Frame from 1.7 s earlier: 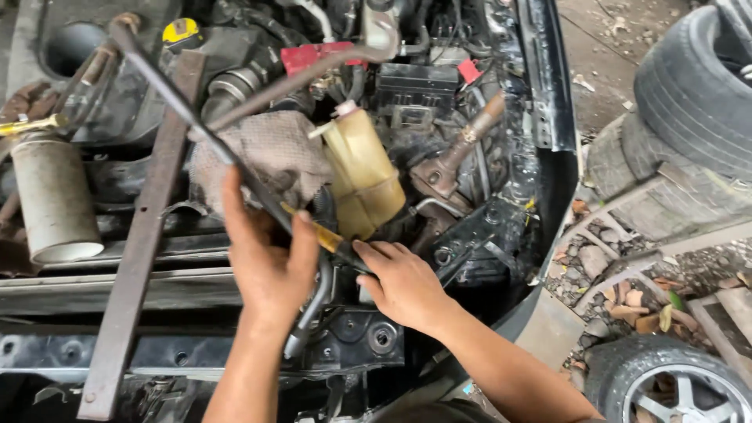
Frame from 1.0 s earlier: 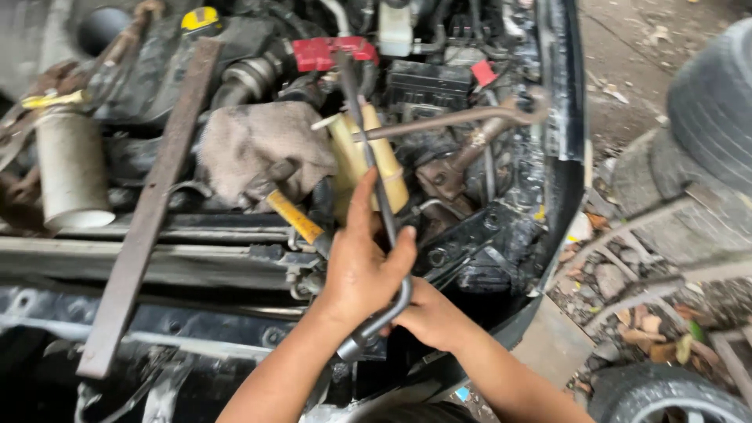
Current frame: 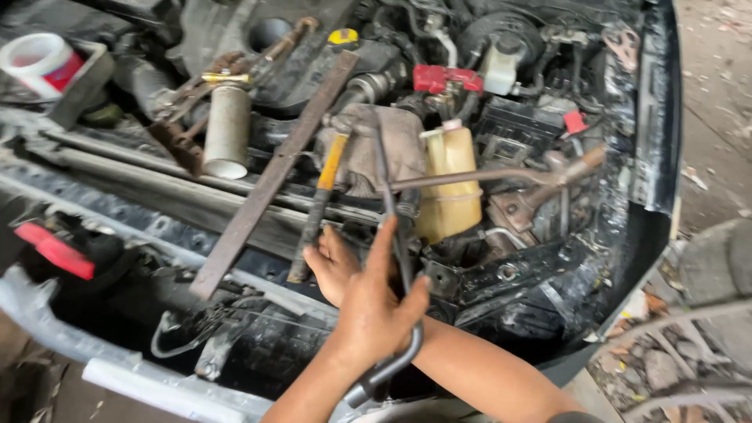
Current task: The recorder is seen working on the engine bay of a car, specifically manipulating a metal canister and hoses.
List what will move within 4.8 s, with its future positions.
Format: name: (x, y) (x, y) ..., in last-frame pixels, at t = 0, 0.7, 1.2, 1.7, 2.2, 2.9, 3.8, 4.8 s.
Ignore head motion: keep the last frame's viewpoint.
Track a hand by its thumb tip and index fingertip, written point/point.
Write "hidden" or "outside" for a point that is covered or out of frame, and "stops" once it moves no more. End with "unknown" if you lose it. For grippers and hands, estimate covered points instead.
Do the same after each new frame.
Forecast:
L-shaped lug wrench: (391, 211) (538, 202) (571, 247) (560, 235) (489, 195) (581, 189) (569, 166) (549, 174)
rusty hooked jack rod: (482, 176) (515, 157) (542, 195) (523, 187) hidden hidden hidden hidden
left hand: (423, 283)/(386, 217) (551, 224)/(535, 208) (546, 207)/(555, 185) (528, 197)/(529, 188) (495, 180)/(495, 173) (524, 192)/(522, 190) (517, 204)/(501, 214) (619, 187)/(597, 191)
right hand: (308, 253)/(316, 240) (566, 290)/(534, 265) (635, 314)/(600, 294) (653, 288)/(602, 293) (487, 247)/(492, 240) (697, 162)/(695, 164) (648, 89)/(644, 100) (463, 131)/(472, 130)

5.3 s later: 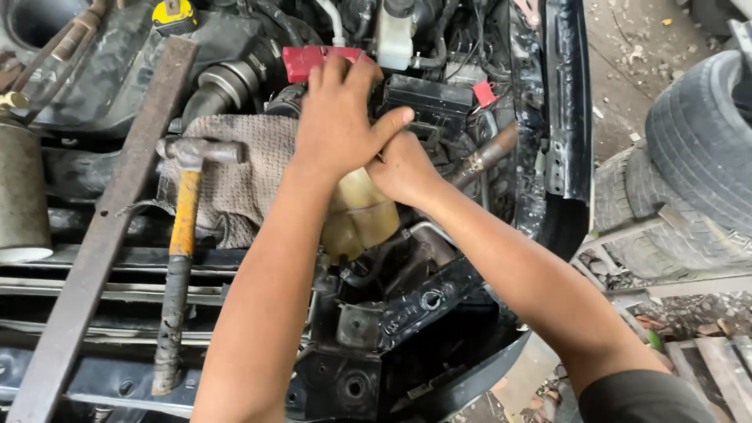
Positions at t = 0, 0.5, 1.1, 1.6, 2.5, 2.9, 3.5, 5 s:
L-shaped lug wrench: (429, 178) (403, 185) (425, 284) (492, 230) (512, 257) (483, 215) (403, 188) (431, 231)
rusty hooked jack rod: hidden (449, 221) hidden hidden hidden (438, 217) (407, 224) hidden
left hand: (404, 110)/(373, 82) (338, 127)/(329, 135) (447, 406)/(434, 355) (616, 356)/(585, 316) (443, 191)/(457, 158) (377, 195)/(375, 182) (377, 265)/(362, 271) (507, 227)/(500, 232)
right hand: (364, 153)/(362, 144) (468, 219)/(474, 206) (387, 168)/(385, 156) (563, 301)/(536, 271) (567, 336)/(577, 326) (562, 229)/(587, 215) (416, 91)/(423, 72) (348, 274)/(327, 252)

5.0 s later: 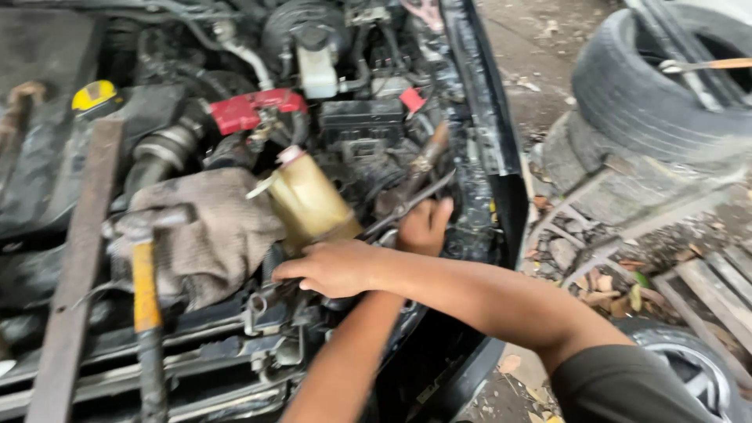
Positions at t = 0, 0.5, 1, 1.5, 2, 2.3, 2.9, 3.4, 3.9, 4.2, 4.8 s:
L-shaped lug wrench: (376, 228) (433, 261) (400, 250) (371, 243) (355, 236) (360, 241) (419, 294) (441, 275) (447, 274) (447, 236) (418, 178)
rusty hooked jack rod: hidden (421, 242) hidden hidden hidden hidden hidden (388, 239) (389, 244) (390, 233) hidden
left hand: (446, 207)/(443, 212) (351, 283)/(345, 262) (307, 250)/(297, 243) (292, 247)/(282, 238) (304, 326)/(289, 311) (271, 322)/(282, 307) (488, 409)/(485, 369) (528, 343)/(512, 322) (371, 280)/(359, 254) (363, 268)/(348, 262) (379, 255)/(368, 256)
right hand: (303, 290)/(278, 274) (308, 274)/(295, 250) (344, 257)/(344, 231) (475, 249)/(474, 231) (425, 150)/(422, 135) (434, 163)/(426, 150) (342, 256)/(334, 251) (495, 293)/(492, 260) (493, 284)/(484, 268) (501, 223)/(490, 209) (448, 109)/(441, 112)

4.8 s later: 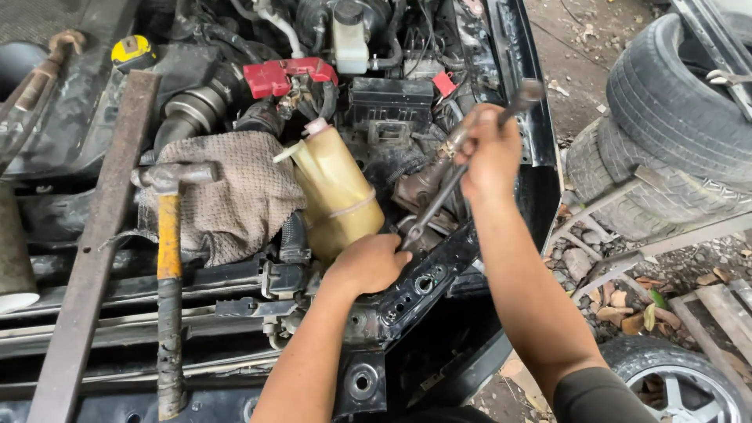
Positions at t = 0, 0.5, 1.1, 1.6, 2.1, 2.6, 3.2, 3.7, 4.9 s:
L-shaped lug wrench: (452, 180) (454, 181) (416, 218) (438, 251) (406, 254) (393, 270) (396, 261) (447, 309) (473, 287)
left hand: (407, 255)/(395, 254) (458, 265)/(451, 261) (370, 222)/(336, 199) (353, 276)/(338, 263) (341, 276)/(326, 275) (352, 349)/(336, 309) (347, 343)/(324, 316) (486, 418)/(488, 407) (396, 274)/(382, 252)
right hand: (489, 113)/(481, 115) (439, 102)/(448, 95) (334, 253)/(336, 241) (359, 278)/(352, 253) (465, 265)/(498, 229) (425, 231)/(478, 195) (431, 205)/(478, 178) (384, 246)/(388, 241) (525, 301)/(511, 286)

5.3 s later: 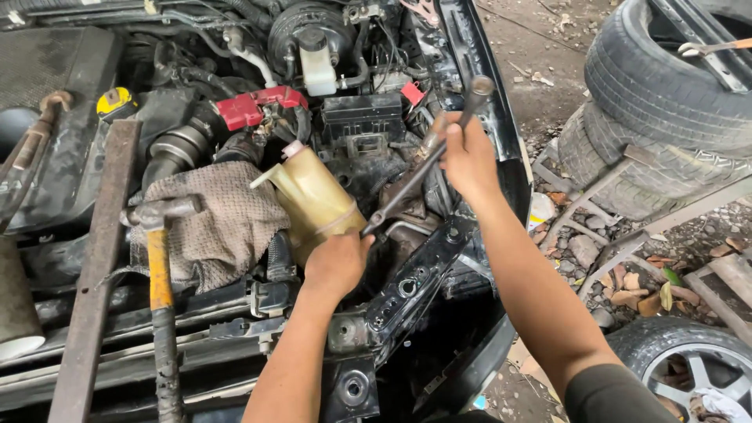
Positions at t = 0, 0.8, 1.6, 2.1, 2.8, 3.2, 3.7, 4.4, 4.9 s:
L-shaped lug wrench: (421, 172) (384, 176) (353, 228) (385, 253) (370, 255) (372, 248) (450, 279) (463, 248) (457, 248)
left hand: (371, 239)/(355, 245) (455, 290)/(452, 262) (294, 233)/(273, 208) (305, 243)/(293, 231) (310, 332)/(315, 319) (322, 317)/(317, 296) (526, 396)/(518, 375) (445, 214)/(437, 211) (444, 213)/(439, 211)
right hand: (454, 128)/(448, 123) (364, 169)/(370, 137) (372, 244)/(359, 223) (444, 294)/(433, 286) (406, 203)/(412, 182) (427, 189)/(430, 171) (439, 240)/(433, 217) (469, 277)/(457, 284) (464, 273)/(454, 282)

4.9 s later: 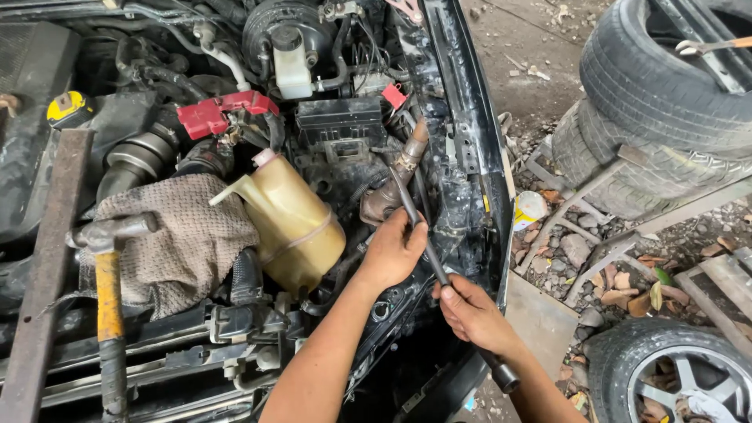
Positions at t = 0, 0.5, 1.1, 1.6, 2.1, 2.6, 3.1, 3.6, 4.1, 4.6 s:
L-shaped lug wrench: (437, 267) (457, 286) (436, 255) (56, 267) outside (6, 260) outside hidden hidden hidden
rusty hooked jack rod: hidden (408, 239) (371, 215) hidden hidden hidden hidden (389, 237) (390, 224) (422, 226)
left hand: (426, 226)/(421, 223) (407, 231)/(407, 231) (362, 215)/(367, 211) (347, 233)/(351, 231) (332, 242)/(336, 236) (329, 244)/(336, 240) (400, 297)/(403, 281) (382, 222)/(374, 216) (393, 217)/(397, 203) (415, 210)/(407, 211)
right hand: (445, 291)/(436, 299) (464, 307)/(450, 317) (450, 277)/(433, 275) (79, 273)/(58, 257) (1, 302)/(12, 248) (28, 333)/(17, 270) (366, 258)/(359, 238) (391, 210)/(394, 214) (413, 205)/(414, 207) (419, 205)/(421, 208)

